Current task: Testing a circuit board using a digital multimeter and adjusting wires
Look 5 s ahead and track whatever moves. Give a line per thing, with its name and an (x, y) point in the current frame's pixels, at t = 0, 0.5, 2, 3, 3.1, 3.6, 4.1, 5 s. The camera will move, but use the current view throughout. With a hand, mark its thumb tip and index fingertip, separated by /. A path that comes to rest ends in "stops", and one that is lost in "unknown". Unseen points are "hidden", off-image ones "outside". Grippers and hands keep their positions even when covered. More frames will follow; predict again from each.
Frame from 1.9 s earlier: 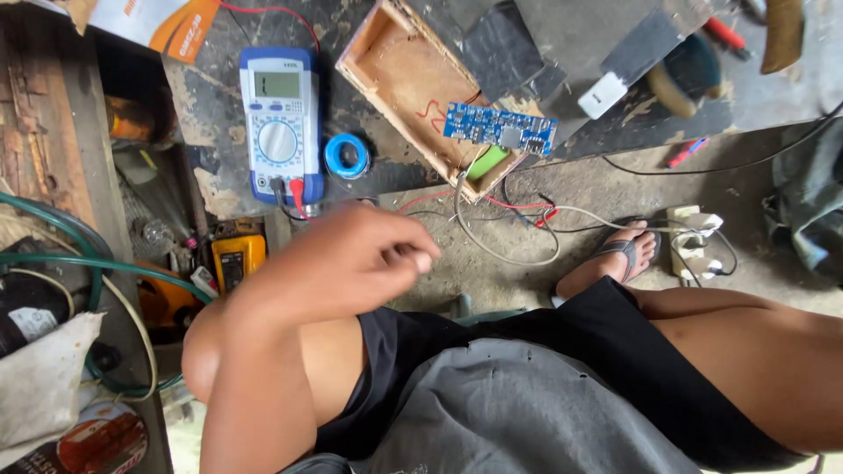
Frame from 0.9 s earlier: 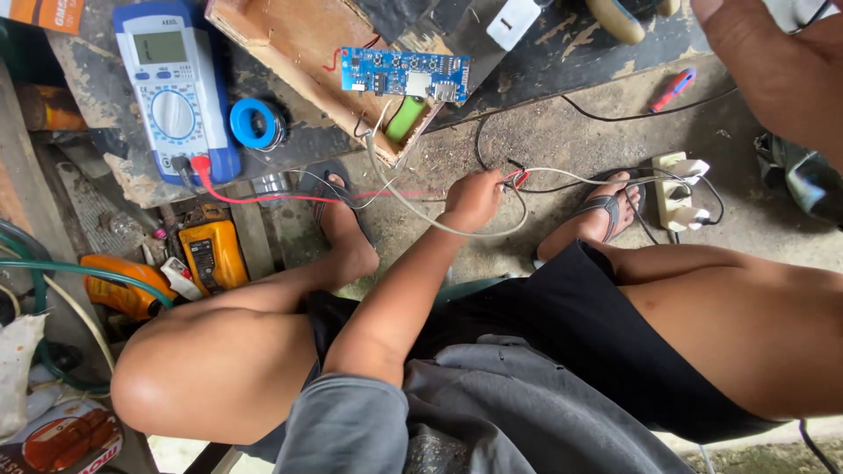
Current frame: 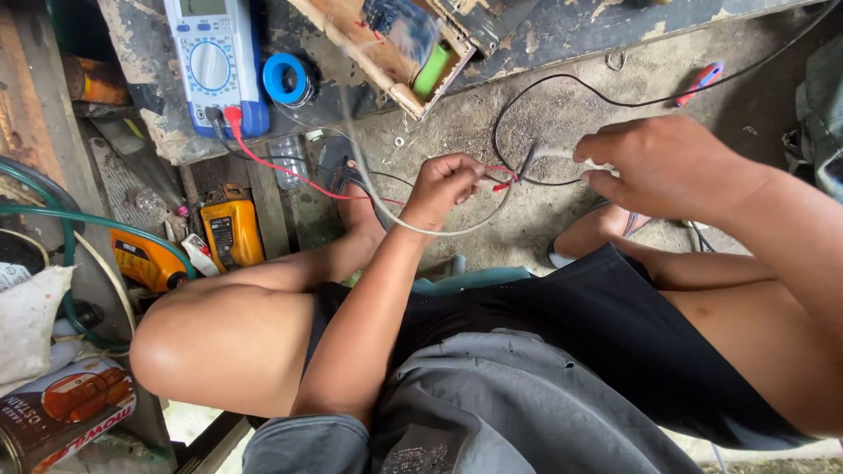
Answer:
red multimeter probe: (502, 186) (525, 205) (286, 137) outside outside outside outside (319, 9)
black multimeter probe: (528, 159) (512, 216) (323, 129) outside outside outside outside outside
blue circuit board: (402, 22) (402, 22) (402, 22) outside outside outside outside outside
left hand: (478, 175)/(483, 175) (484, 178)/(487, 185) (400, 139)/(403, 118) outside (355, 3)/outside (413, 20)/outside (425, 51)/outside (432, 48)/outside
right hand: (599, 180)/(593, 166) (566, 222)/(562, 213) (443, 195)/(421, 156) (525, 10)/outside outside outside outside (539, 1)/outside

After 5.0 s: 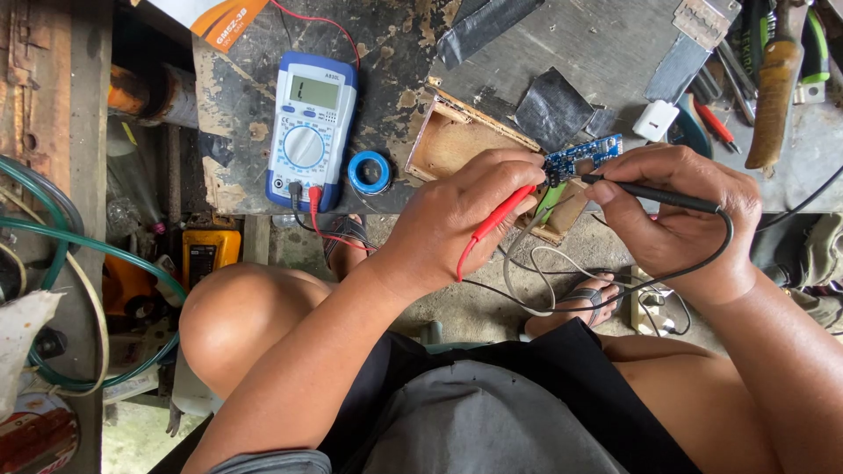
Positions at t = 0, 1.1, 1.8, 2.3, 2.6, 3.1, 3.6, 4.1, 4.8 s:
red multimeter probe: (504, 211) (507, 177) (505, 166) stops
left hand: (527, 208)/(535, 179) (537, 188)/(539, 165) (531, 178)/(532, 159) (532, 179)/(532, 160) stops

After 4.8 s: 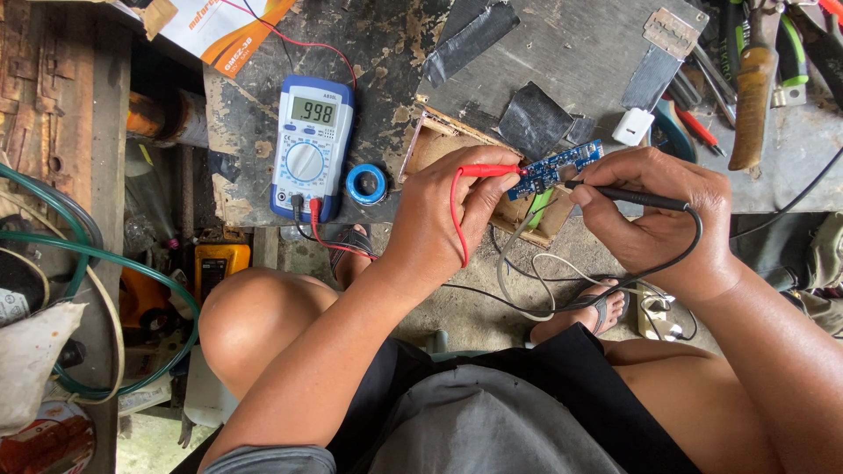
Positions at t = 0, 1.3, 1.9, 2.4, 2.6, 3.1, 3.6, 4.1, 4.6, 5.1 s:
red multimeter probe: (490, 170) (478, 174) (482, 241) (511, 272) (513, 269) (522, 262) (527, 265) (529, 271) (533, 272) (538, 272)
black multimeter probe: (636, 198) (621, 193) (603, 202) stops
blue circuit board: (556, 169) (542, 191) (542, 184) (540, 184) (541, 178) stops
left hand: (512, 182)/(513, 167) (502, 181)/(503, 163) (482, 227)/(489, 225) (504, 232)/(514, 220) (492, 234)/(513, 222) (498, 229)/(521, 213) (509, 221)/(521, 202) (510, 226)/(520, 209) (517, 226)/(518, 220) (524, 223)/(519, 225)
right hand: (582, 195)/(595, 185) (588, 191)/(589, 168) (564, 199)/(569, 173) (563, 199)/(568, 171) (564, 198)/(571, 169) (558, 188)/(565, 164) stops

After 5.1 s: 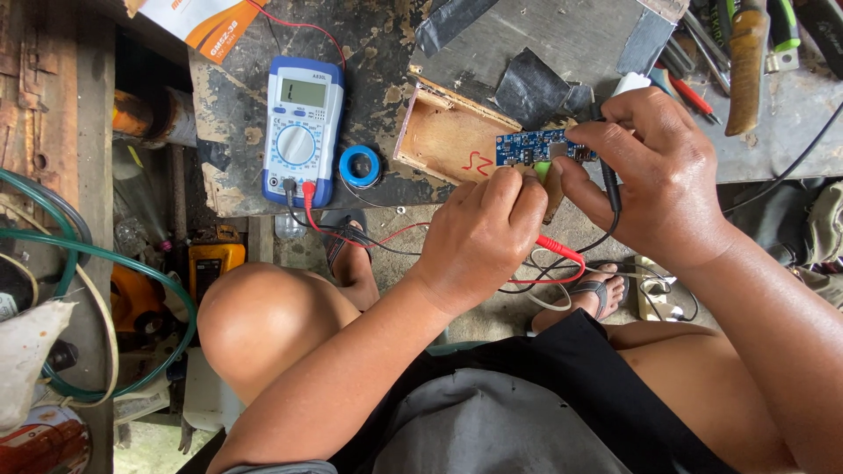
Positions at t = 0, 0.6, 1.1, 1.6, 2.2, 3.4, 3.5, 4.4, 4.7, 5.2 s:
left hand: (532, 196)/(527, 197) (527, 197)/(528, 190) (522, 196)/(527, 180) (519, 196)/(534, 170) stops

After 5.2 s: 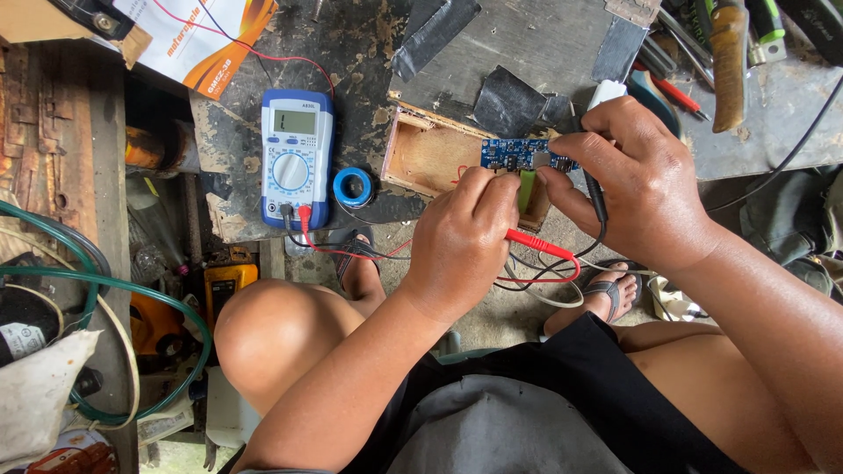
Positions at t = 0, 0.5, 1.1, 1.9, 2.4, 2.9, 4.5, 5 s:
red multimeter probe: (532, 241) (523, 243) (516, 249) (497, 263) (451, 325) (439, 333) (440, 306) (432, 349)
black multimeter probe: (591, 179) (592, 182) (585, 186) (620, 132) (571, 132) (547, 131) stops
blue circuit board: (528, 155) (529, 157) (528, 155) (507, 184) stops
left hand: (498, 204)/(510, 183) (506, 202)/(511, 173) (491, 211)/(493, 220) (499, 218)/(494, 207) (475, 273)/(457, 269) (444, 287)/(434, 283) (427, 258)/(421, 260) (418, 337)/(412, 329)
right hand: (553, 169)/(559, 148) (554, 173)/(562, 149) (548, 169)/(556, 147) (622, 85)/(610, 51) unknown

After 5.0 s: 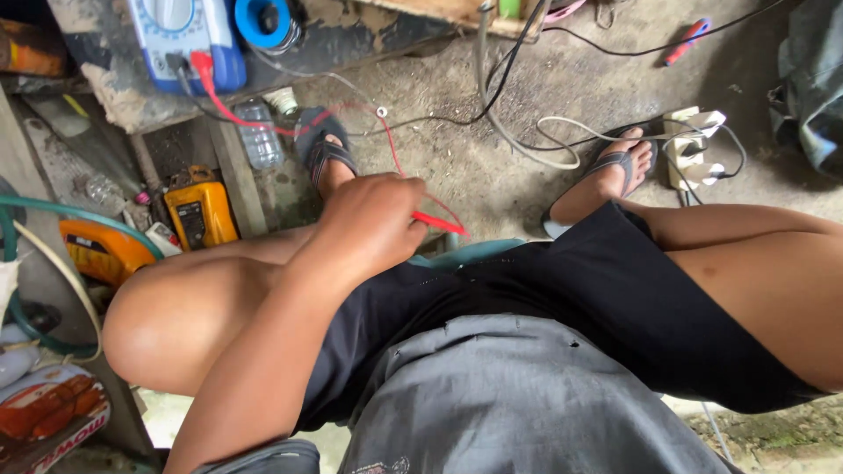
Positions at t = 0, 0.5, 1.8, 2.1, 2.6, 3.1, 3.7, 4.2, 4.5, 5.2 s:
red multimeter probe: (432, 221) (410, 188) (391, 102) (391, 102) (391, 102) (391, 102) (391, 102) hidden hidden hidden
open wooden box with green battery: (474, 13) (474, 13) (474, 13) (474, 13) (474, 13) (474, 13) outside outside outside outside
short blue wire: hidden hidden (511, 252) (504, 141) (538, 74) outside outside outside outside outside
left hand: (416, 222)/(408, 214) (463, 206)/(462, 194) (486, 236)/(488, 239) (472, 163)/(461, 153) (499, 91)/(481, 85) outside outside outside outside outside

